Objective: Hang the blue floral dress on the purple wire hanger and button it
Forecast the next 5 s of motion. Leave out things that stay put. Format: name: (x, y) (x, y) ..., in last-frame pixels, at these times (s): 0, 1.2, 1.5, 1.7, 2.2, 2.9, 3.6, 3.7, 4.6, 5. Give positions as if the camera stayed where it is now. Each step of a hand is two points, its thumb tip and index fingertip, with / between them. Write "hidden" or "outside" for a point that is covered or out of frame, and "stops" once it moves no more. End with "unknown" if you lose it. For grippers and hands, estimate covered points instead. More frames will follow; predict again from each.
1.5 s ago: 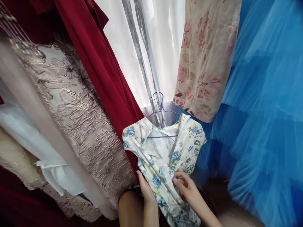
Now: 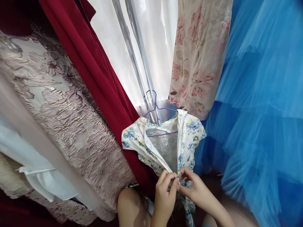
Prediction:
blue floral dress: (166, 154) (170, 152) (166, 155) (163, 155) (162, 150) (177, 156) (183, 177) (185, 176) (152, 159) (148, 159)
left hand: (175, 180)/(179, 179) (157, 118)/(159, 116) (158, 125)/(163, 118) (156, 127)/(162, 121) (129, 113)/(129, 112) (161, 146)/(163, 146) (174, 155)/(179, 162) (174, 166)/(175, 173) (124, 133)/(128, 134) (115, 136)/(114, 136)
right hand: (180, 187)/(181, 181) (185, 176)/(189, 179) (165, 127)/(164, 132) (158, 125)/(160, 132) (159, 139)/(164, 143) (169, 157)/(163, 147) (176, 153)/(179, 159) (183, 149)/(182, 152) (168, 132)/(172, 135) (167, 132)/(171, 136)

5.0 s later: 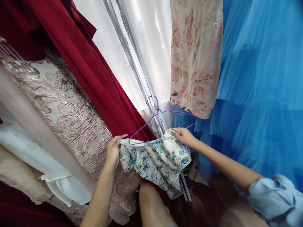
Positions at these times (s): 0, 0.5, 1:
blue floral dress: (156, 161) (161, 167) (158, 169)
left hand: (123, 141)/(122, 141) (124, 145)/(124, 145) (145, 123)/(147, 122)
right hand: (172, 133)/(177, 137) (173, 134)/(177, 138) (173, 140)/(174, 144)

